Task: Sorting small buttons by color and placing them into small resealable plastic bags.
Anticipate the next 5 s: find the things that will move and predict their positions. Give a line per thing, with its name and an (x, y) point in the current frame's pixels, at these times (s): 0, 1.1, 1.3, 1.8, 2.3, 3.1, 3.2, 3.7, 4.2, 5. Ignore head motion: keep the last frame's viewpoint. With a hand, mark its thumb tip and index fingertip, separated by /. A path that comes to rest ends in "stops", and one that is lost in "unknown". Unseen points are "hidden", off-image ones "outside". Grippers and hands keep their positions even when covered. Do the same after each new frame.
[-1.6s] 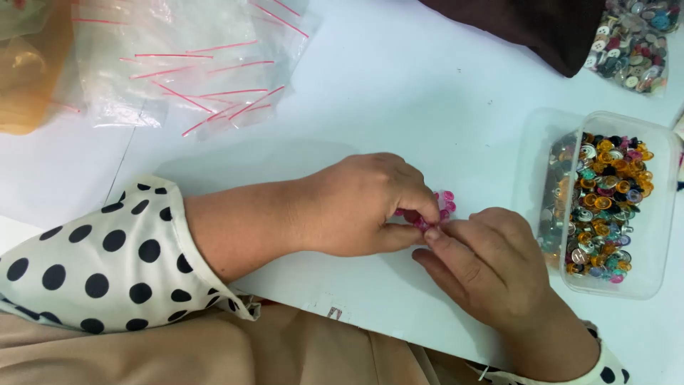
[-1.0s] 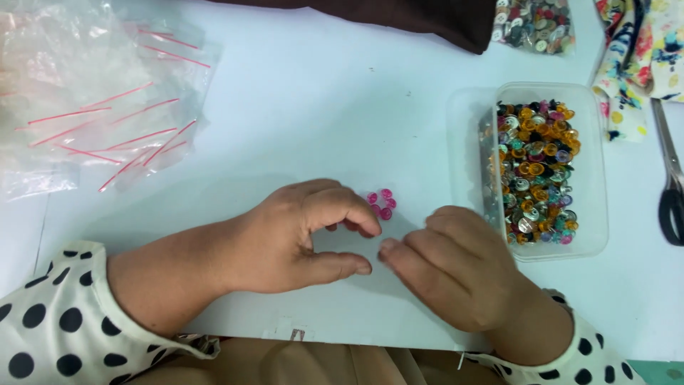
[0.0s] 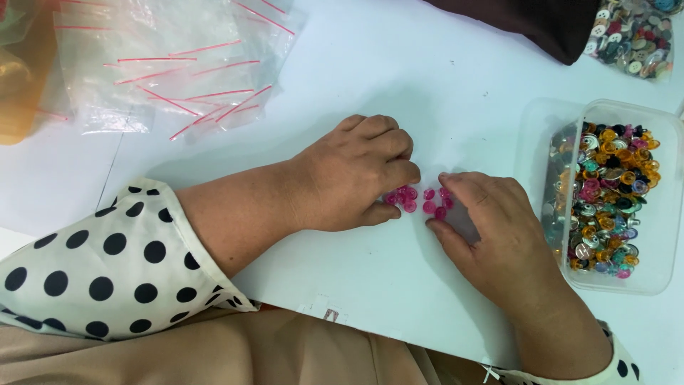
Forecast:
pink buttons: (419, 200) (433, 209) (433, 208) (427, 207) (427, 207) (415, 202) (413, 203) (413, 203) (417, 209) (411, 210)
left hand: (395, 215)/(409, 179) (417, 217)/(422, 192) (415, 211)/(421, 190) (419, 214)/(412, 193) (396, 227)/(415, 186) (387, 210)/(403, 175) (392, 208)/(405, 170) (395, 162)/(400, 167) (399, 170)/(397, 171) (392, 170)/(390, 171)
right hand: (431, 221)/(443, 178) (440, 225)/(443, 188) (444, 226)/(443, 189) (424, 221)/(433, 182) (424, 222)/(436, 184) (456, 193)/(458, 171) (470, 184)/(465, 160) (465, 197)/(463, 166) (438, 206)/(448, 179) (460, 212)/(448, 192)

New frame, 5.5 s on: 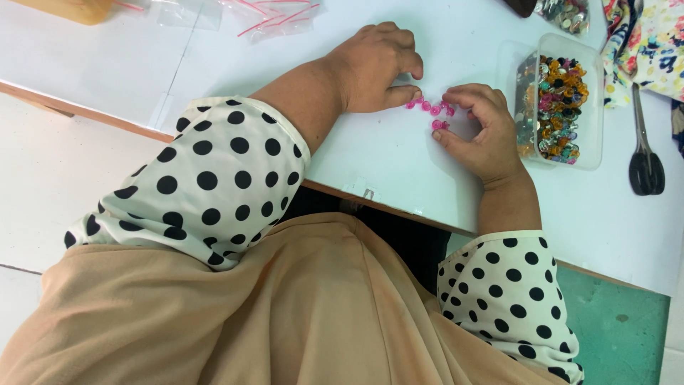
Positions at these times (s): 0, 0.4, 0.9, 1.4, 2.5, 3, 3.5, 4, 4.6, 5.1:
left hand: (416, 95)/(417, 78) (409, 125)/(426, 82) (404, 127)/(423, 88) (404, 123)/(416, 89) (401, 109)/(404, 91) (408, 116)/(409, 92) (402, 91)/(409, 69) (403, 111)/(407, 92) outside unknown
right hand: (435, 130)/(444, 96) (438, 131)/(446, 91) (439, 131)/(446, 92) (426, 120)/(445, 95) (430, 139)/(439, 106) (431, 130)/(439, 96) (450, 101)/(445, 88) (448, 113)/(447, 91) (452, 113)/(455, 89) (459, 104)/(465, 84)

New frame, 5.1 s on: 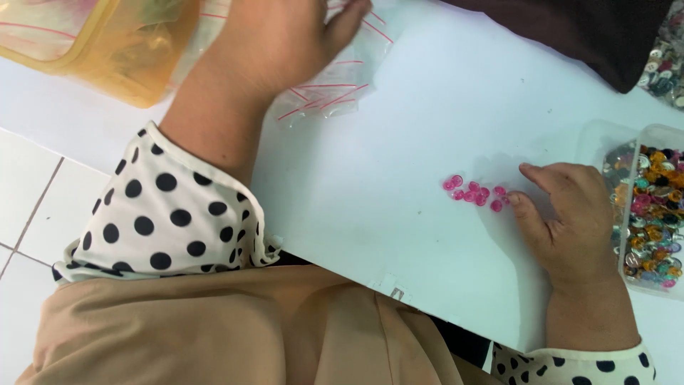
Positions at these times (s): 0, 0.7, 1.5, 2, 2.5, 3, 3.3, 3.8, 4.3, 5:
small clear zip bag: hidden (526, 140) (500, 142) (507, 153) (524, 145) (511, 142) (514, 147) (503, 165) (483, 161) (471, 167)
right hand: (516, 191)/(526, 168) (545, 147)/(543, 147) (520, 152)/(529, 145) (519, 152)/(525, 162) (556, 154)/(545, 145) (525, 152)/(526, 151) (515, 160)/(519, 161) (515, 167)/(498, 165) (509, 165)/(493, 160) (506, 160)/(490, 167)

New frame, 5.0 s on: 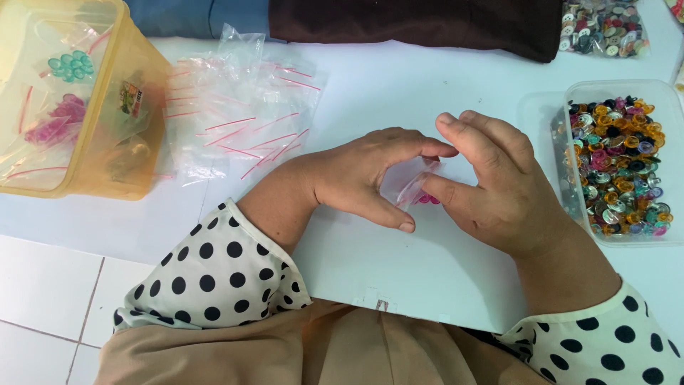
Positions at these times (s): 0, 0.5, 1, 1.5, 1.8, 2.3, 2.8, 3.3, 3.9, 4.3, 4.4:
small clear zip bag: (409, 180) (410, 178) (409, 176) (416, 172) (416, 171) (397, 122) (412, 146) (418, 159) (403, 108) (409, 132) (415, 146)
left hand: (410, 227)/(450, 154) (416, 221)/(446, 158) (430, 213)/(445, 158) (428, 212)/(449, 153) (425, 209)/(445, 150) (423, 155)/(418, 98) (430, 182)/(435, 121) (437, 195)/(446, 140) (421, 143)/(421, 93) (430, 165)/(431, 107) (435, 184)/(441, 123)
right hand: (434, 167)/(421, 176) (436, 163)/(423, 166) (415, 179)/(421, 156) (430, 164)/(422, 164) (431, 158)/(423, 163) (458, 190)/(450, 166) (467, 190)/(454, 197) (460, 161)/(455, 150) (452, 213)/(459, 202) (464, 163)/(467, 158) (476, 156)/(480, 145)

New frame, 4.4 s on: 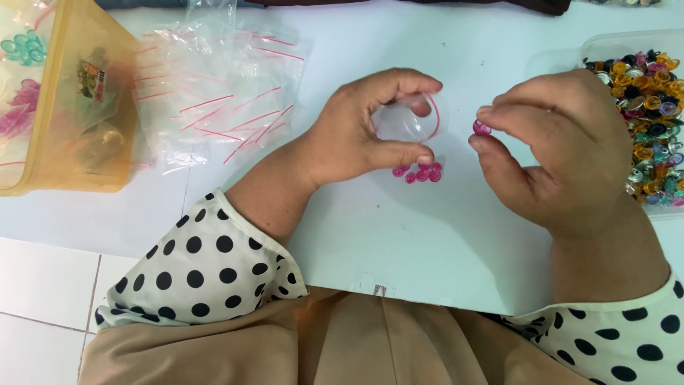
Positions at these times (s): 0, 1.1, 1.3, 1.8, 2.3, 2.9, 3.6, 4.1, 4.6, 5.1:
pink buttons: (420, 172) (420, 172) (420, 172) (420, 172) (420, 172) (420, 172) (405, 168) (415, 171) (391, 150) (349, 96)
small clear zip bag: (406, 120) (392, 111) (395, 116) (369, 56) (390, 90) (410, 139) (386, 88) (394, 97) (415, 144) (371, 76)
left hand: (430, 161)/(435, 91) (415, 149)/(419, 82) (417, 157)/(423, 88) (402, 100)/(383, 39) (417, 123)/(404, 49) (429, 176)/(440, 108) (409, 119)/(401, 53) (414, 128)/(408, 62) (438, 180)/(451, 113) (397, 104)/(382, 36)
right hand: (475, 127)/(480, 115) (445, 169)/(446, 171) (450, 140)/(447, 135) (447, 145)/(448, 129) (431, 173)/(435, 173) (450, 146)/(451, 125) (425, 174)/(394, 175) (447, 144)/(418, 153) (455, 139)/(451, 132) (417, 174)/(396, 177)

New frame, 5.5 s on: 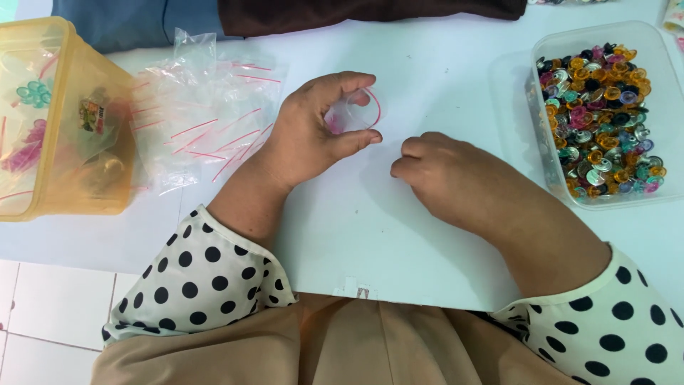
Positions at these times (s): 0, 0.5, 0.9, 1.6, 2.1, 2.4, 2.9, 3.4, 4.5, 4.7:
pink buttons: (333, 123) (361, 151) (338, 132) hidden hidden hidden (333, 139) (367, 103) (370, 100) (375, 101)
small clear zip bag: (353, 112) (379, 147) (353, 119) (344, 109) (369, 121) (351, 102) (340, 100) (349, 62) (373, 50) (378, 55)
left hand: (379, 140)/(369, 81) (401, 175)/(401, 116) (378, 149)/(372, 87) (364, 134)/(354, 85) (385, 149)/(382, 95) (369, 132)/(364, 79) (340, 87)/(352, 46) (300, 62)/(345, 32) (363, 109)/(360, 100) (363, 111)/(356, 103)
right hand: (433, 171)/(417, 184) (406, 144)/(399, 127) (429, 124)/(428, 102) (493, 219)/(479, 200) (398, 169)/(390, 168) (358, 67)/(356, 49) (371, 78)/(358, 56) (396, 76)/(403, 48) (386, 104)/(395, 60) (404, 104)/(411, 63)

